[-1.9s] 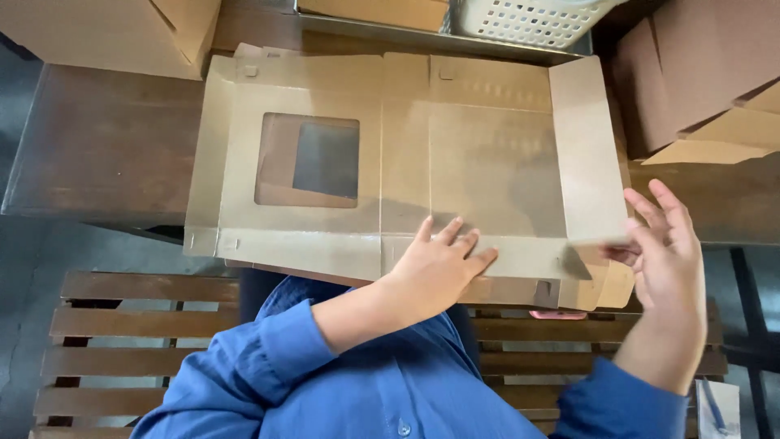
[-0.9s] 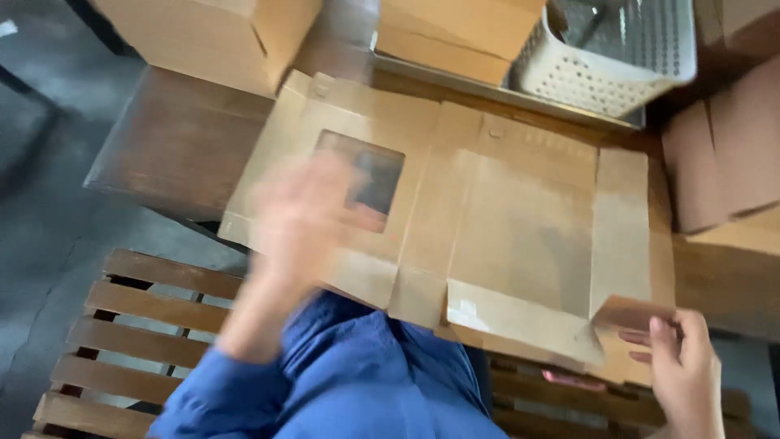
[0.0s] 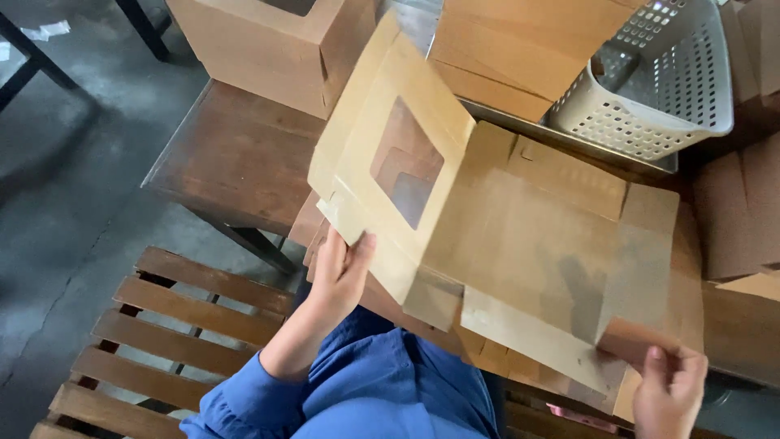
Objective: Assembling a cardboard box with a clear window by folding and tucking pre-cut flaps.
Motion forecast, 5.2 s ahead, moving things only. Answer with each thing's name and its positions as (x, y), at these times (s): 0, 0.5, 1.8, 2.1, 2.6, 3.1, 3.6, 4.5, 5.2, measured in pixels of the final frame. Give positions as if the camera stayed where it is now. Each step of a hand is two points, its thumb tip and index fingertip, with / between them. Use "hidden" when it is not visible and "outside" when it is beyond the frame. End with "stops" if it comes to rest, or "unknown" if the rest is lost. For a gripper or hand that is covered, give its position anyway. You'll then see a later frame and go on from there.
brown cardboard box with clear window: (481, 232) (402, 193) (398, 184) (398, 190) (396, 184) stops
left hand: (368, 238)/(356, 198) (293, 189)/(218, 154) (507, 314)/(503, 320) (502, 313)/(498, 324) (492, 311)/(486, 327) (493, 307)/(490, 325) (495, 309)/(492, 330) (495, 319)/(489, 335) (504, 314)/(500, 327)
right hand: (657, 352)/(664, 351) (544, 312)/(542, 301) (530, 312)/(527, 307) (522, 309)/(517, 307) (519, 319)/(507, 304) (527, 332)/(511, 305) (512, 342)/(510, 309) (528, 328)/(511, 310) (531, 341)/(510, 307)

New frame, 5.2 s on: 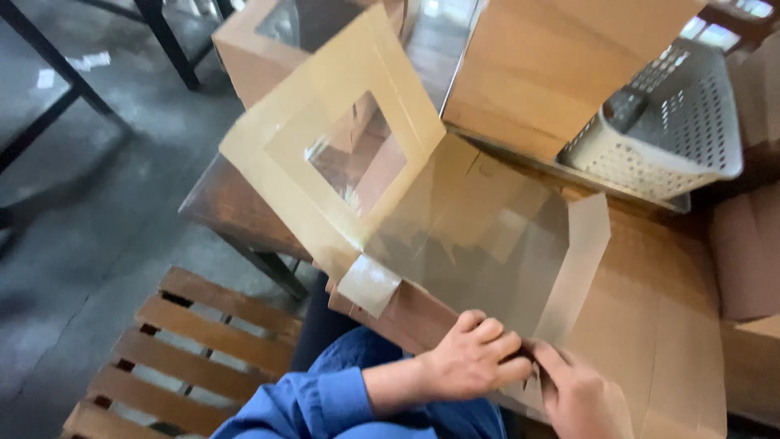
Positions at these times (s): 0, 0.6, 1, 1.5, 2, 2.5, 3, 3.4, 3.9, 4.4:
brown cardboard box with clear window: (420, 219) (421, 220) (422, 217) (421, 221) (423, 219) (426, 221) (428, 224) (426, 229) (414, 212) (405, 212)
left hand: (524, 352)/(520, 364) (514, 344)/(518, 354) (513, 338)/(517, 348) (514, 334)/(517, 346) (505, 332)/(504, 346) (502, 337)/(500, 350) (479, 351)/(479, 366) (471, 358)/(478, 374) (450, 345)/(467, 355) (493, 303)/(486, 280)
right hand: (549, 380)/(527, 344) (528, 386)/(530, 346) (544, 357)/(537, 338) (545, 352)/(543, 346) (538, 349)/(540, 356) (523, 352)/(535, 362) (579, 251)/(592, 240) (560, 265)/(548, 246) (541, 232)/(536, 233) (549, 228)/(565, 214)

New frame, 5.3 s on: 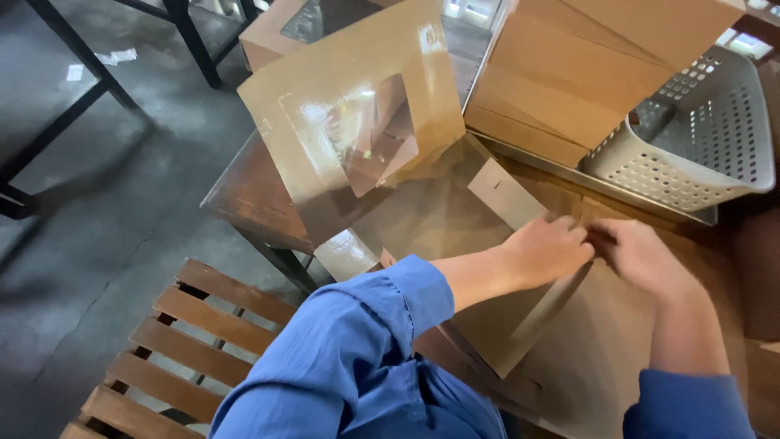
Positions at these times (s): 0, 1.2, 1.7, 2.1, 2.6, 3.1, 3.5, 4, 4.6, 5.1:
left hand: (572, 253)/(584, 250) (546, 250)/(563, 249) (550, 255)/(567, 253) (556, 252)/(568, 248) (552, 237)/(565, 227) (548, 241)/(578, 221) (565, 256)/(573, 223) (560, 253)/(574, 225) (421, 283)/(433, 273) (373, 291)/(374, 285)
right hand: (595, 242)/(585, 243) (577, 248)/(565, 256) (590, 248)/(571, 248) (594, 256)/(587, 266) (603, 257)/(589, 268) (595, 256)/(589, 257) (598, 253)/(582, 247) (594, 260)/(580, 245) (582, 252)/(579, 260) (575, 255)/(580, 263)

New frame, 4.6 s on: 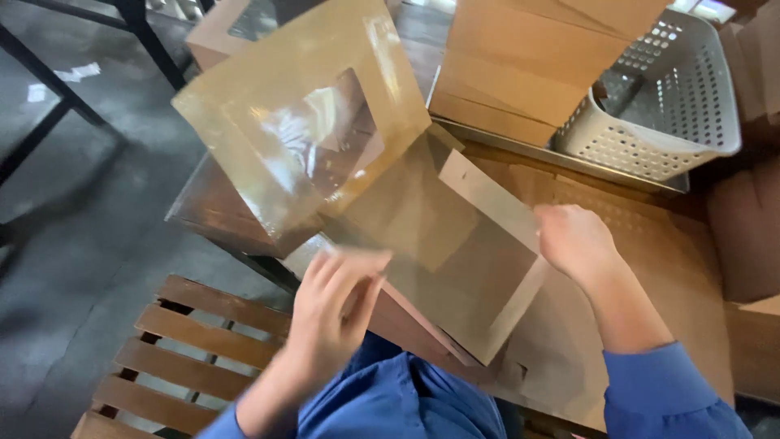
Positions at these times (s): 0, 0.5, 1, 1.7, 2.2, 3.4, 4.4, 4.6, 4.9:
brown cardboard box with clear window: (396, 195) (395, 195) (391, 200) (391, 205) (391, 214) (409, 233) (439, 230) stops
left hand: (381, 281)/(392, 269) (342, 292)/(343, 285) (343, 294)/(339, 282) (304, 282)/(288, 269) (301, 274)/(285, 263) (317, 265)/(333, 251) (355, 261)/(384, 274) (351, 261)/(377, 268) (365, 274)/(388, 296)
right hand: (553, 231)/(551, 239) (546, 235)/(552, 242) (549, 233)/(553, 242) (561, 236)/(554, 250) (463, 359)/(481, 333) (511, 361)/(503, 360) (489, 345)/(455, 328) (496, 355)/(456, 334) (483, 357)/(452, 333)

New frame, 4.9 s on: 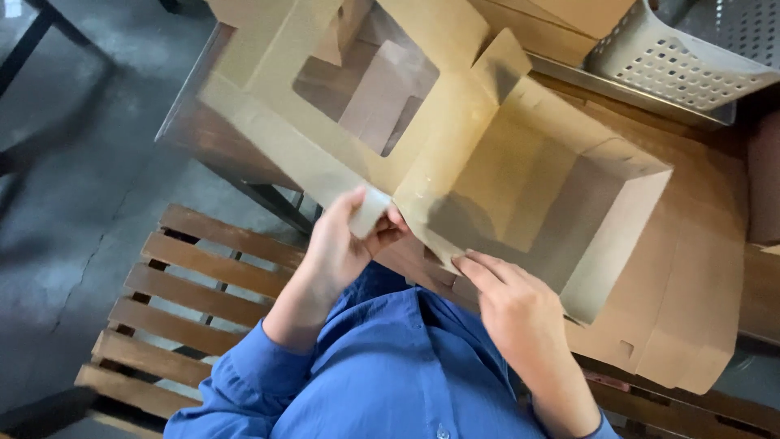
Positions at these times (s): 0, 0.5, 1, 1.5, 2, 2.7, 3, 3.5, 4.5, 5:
brown cardboard box with clear window: (457, 156) (473, 157) (480, 164) (506, 186) (493, 183) (509, 191) (509, 182) stops
left hand: (373, 199)/(397, 222) (406, 222)/(411, 197) (445, 281)/(447, 296) (466, 261)/(481, 272) (459, 256)/(437, 270) (461, 243)/(447, 260) (466, 246)/(446, 233) (463, 254)/(447, 234) (458, 249)/(442, 220) (477, 256)/(452, 221)
right hand: (492, 286)/(462, 262) (466, 243)/(474, 235) (462, 257)/(467, 263) (625, 273)/(629, 239) (634, 289)/(651, 267) (560, 282)/(564, 248) (474, 244)/(462, 240) (483, 233)/(468, 234) (475, 247)/(465, 241) (481, 257)/(462, 241)

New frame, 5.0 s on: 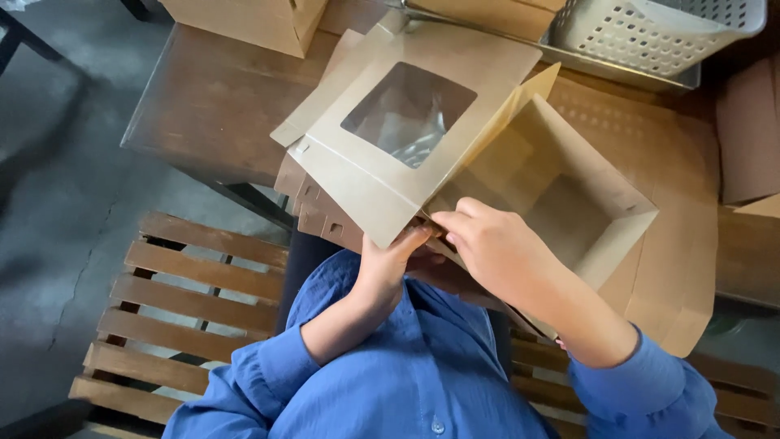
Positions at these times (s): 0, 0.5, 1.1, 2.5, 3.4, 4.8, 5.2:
brown cardboard box with clear window: (478, 156) (477, 152) (478, 151) (491, 144) (479, 163) (451, 168) (459, 171)
left hand: (449, 236)/(425, 203) (436, 228)/(429, 217) (433, 228)/(432, 223) (455, 210)/(446, 222) (443, 219)/(434, 237) (471, 82)/(478, 82) (509, 105)/(514, 107)
right hand: (454, 237)/(435, 222) (453, 228)/(432, 216) (456, 227)/(437, 218) (443, 220)/(432, 204) (543, 142)/(540, 148) (535, 112)/(527, 113) (534, 109)/(535, 111)

